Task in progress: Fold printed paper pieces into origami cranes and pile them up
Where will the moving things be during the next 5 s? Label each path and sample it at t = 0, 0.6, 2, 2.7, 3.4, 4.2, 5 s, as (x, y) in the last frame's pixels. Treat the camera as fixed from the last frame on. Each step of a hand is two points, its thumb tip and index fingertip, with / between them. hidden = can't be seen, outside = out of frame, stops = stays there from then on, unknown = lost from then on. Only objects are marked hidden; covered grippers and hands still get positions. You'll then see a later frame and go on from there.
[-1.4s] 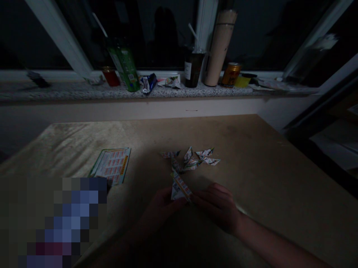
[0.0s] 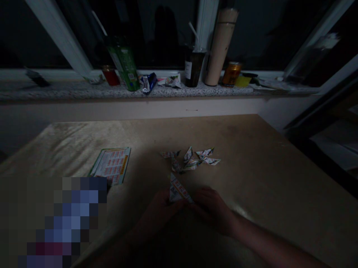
folded printed paper piece: (178, 191) (178, 189) (178, 191) (177, 191) (179, 192) (188, 188) (183, 192)
right hand: (189, 206)/(196, 213) (188, 202)/(194, 211) (190, 205)/(199, 214) (194, 209)/(197, 217) (190, 207)/(189, 216) (186, 212)/(183, 217) (191, 196)/(191, 207)

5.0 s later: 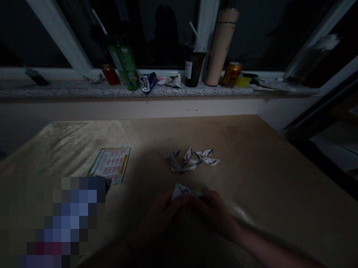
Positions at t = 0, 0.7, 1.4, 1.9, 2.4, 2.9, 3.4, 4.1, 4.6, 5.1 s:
folded printed paper piece: (183, 192) (180, 196) (176, 199) (177, 201) (178, 203) (179, 205) (182, 205) (182, 196) (184, 191) (186, 188)
left hand: (185, 196)/(183, 207) (185, 195)/(182, 206) (185, 198)/(183, 210) (187, 203)/(184, 212) (189, 206)/(185, 217) (188, 208)/(185, 215) (184, 199)/(184, 218) (173, 190)/(182, 205) (178, 192)/(187, 202) (184, 202)/(180, 178)
right hand: (190, 197)/(191, 208) (199, 184)/(199, 206) (190, 199)/(191, 216) (191, 203)/(195, 218) (190, 212)/(196, 224) (189, 217)/(190, 229) (193, 200)/(197, 213) (195, 193)/(200, 201) (195, 190)/(201, 199) (197, 187)/(205, 196)

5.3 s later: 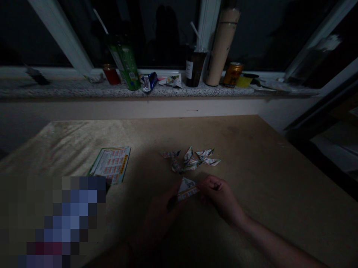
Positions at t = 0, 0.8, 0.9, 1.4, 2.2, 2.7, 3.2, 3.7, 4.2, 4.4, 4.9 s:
folded printed paper piece: (187, 189) (190, 187) (191, 187) (191, 190) (187, 190) (181, 189) (180, 187) (182, 188) (187, 197) stops
left hand: (185, 200)/(183, 181) (188, 200)/(190, 186) (189, 202)/(191, 187) (190, 204)/(195, 190) (184, 194)/(189, 199) (172, 191)/(176, 189) (185, 195)/(188, 192) (185, 196)/(188, 202) (189, 204)/(191, 213) (190, 205)/(189, 215) (190, 205)/(189, 216)
right hand: (198, 183)/(204, 192) (199, 191)/(197, 183) (198, 191)/(196, 181) (196, 192)/(194, 182) (196, 194)/(190, 182) (192, 201)/(184, 190) (191, 206)/(181, 197) (194, 190)/(190, 180) (192, 190)/(191, 195) (192, 191)/(192, 198) (193, 190)/(193, 198)

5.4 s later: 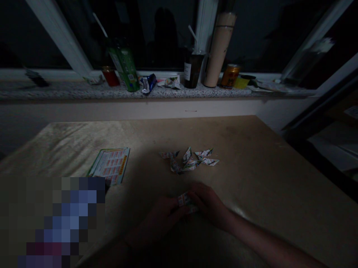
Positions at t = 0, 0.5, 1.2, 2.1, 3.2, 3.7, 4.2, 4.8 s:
left hand: (190, 207)/(188, 220) (188, 203)/(187, 215) (178, 193)/(180, 204) (183, 197)/(179, 217) (179, 195)/(177, 216) (189, 207)/(185, 220) (187, 203)/(186, 222) (185, 199)/(187, 219)
right hand: (188, 193)/(192, 204) (187, 194)/(189, 207) (188, 198)/(188, 212) (187, 205)/(192, 216) (185, 216)/(182, 224) (187, 195)/(190, 211) (190, 189)/(191, 205) (188, 189)/(192, 200)

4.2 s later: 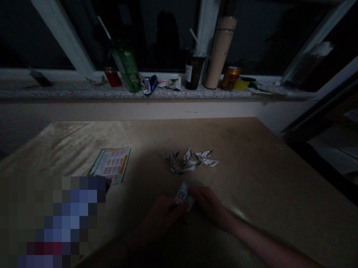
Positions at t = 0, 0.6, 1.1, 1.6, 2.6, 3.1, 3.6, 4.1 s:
folded printed paper piece: (185, 197) (190, 204) (190, 209) (186, 200) (185, 197) (181, 196) stops
left hand: (187, 203)/(185, 222) (185, 199)/(186, 219) (184, 198)/(185, 211) (180, 193)/(182, 203) (179, 190)/(180, 200) (175, 188)/(179, 199) (173, 188)/(177, 194) (184, 210)/(182, 188)
right hand: (189, 189)/(191, 205) (188, 189)/(191, 200) (187, 190)/(195, 203) (180, 210)/(182, 214) (182, 213)/(180, 217) (184, 215)/(179, 195) (184, 213)/(181, 199) (187, 207)/(185, 197)

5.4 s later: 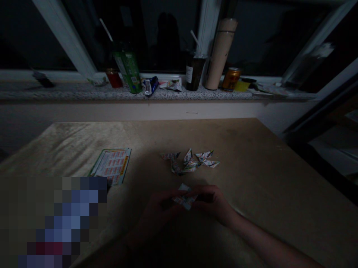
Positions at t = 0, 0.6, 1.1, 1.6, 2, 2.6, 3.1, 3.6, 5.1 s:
left hand: (184, 204)/(187, 194) (184, 207)/(186, 196) (184, 206)/(183, 185) (185, 206)/(183, 197) (188, 206)/(184, 201) (186, 208)/(186, 212) (184, 201)/(184, 215) (184, 199)/(182, 217) (182, 197)/(179, 216)
right hand: (191, 208)/(188, 198) (189, 202)/(186, 202) (189, 201)/(185, 202) (190, 200)/(184, 203) (190, 199)/(189, 209) (188, 206)/(183, 204) (187, 203)/(187, 194) (185, 201)/(184, 196) (189, 194)/(192, 205)

